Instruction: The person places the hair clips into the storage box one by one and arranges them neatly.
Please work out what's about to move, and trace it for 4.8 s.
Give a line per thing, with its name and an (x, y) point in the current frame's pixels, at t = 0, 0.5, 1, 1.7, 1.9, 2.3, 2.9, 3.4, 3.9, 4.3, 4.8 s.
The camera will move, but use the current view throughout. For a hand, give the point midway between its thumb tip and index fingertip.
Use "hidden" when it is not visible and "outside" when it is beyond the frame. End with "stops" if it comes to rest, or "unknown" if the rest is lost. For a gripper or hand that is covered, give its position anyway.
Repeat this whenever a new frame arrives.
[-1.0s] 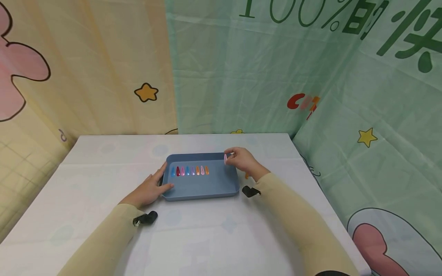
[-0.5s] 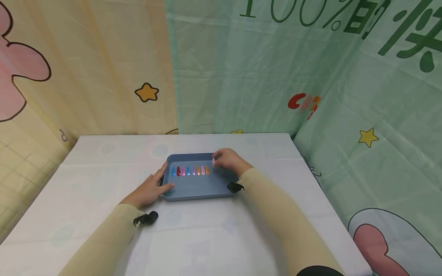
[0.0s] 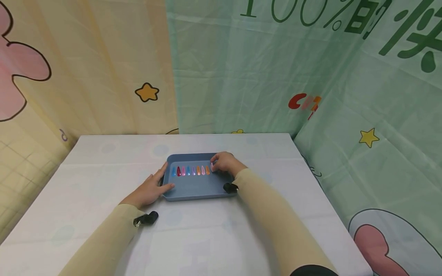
right hand: (210, 167) (210, 169) (210, 170) (210, 171) (210, 171) (210, 169) (236, 156) (248, 172) stops

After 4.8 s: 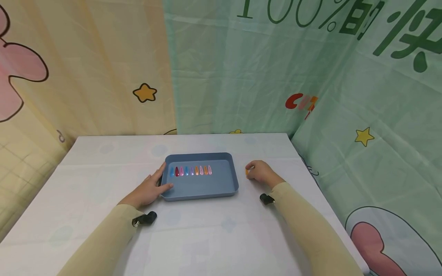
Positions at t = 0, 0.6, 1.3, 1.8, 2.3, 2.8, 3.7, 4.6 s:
orange hair clip: (247, 172) (246, 172) (244, 167) (230, 157) (217, 162) (214, 166) (213, 169) (215, 170)
right hand: (246, 174) (245, 174) (243, 167) (228, 158) (215, 163) (211, 167) (212, 170) (213, 171)

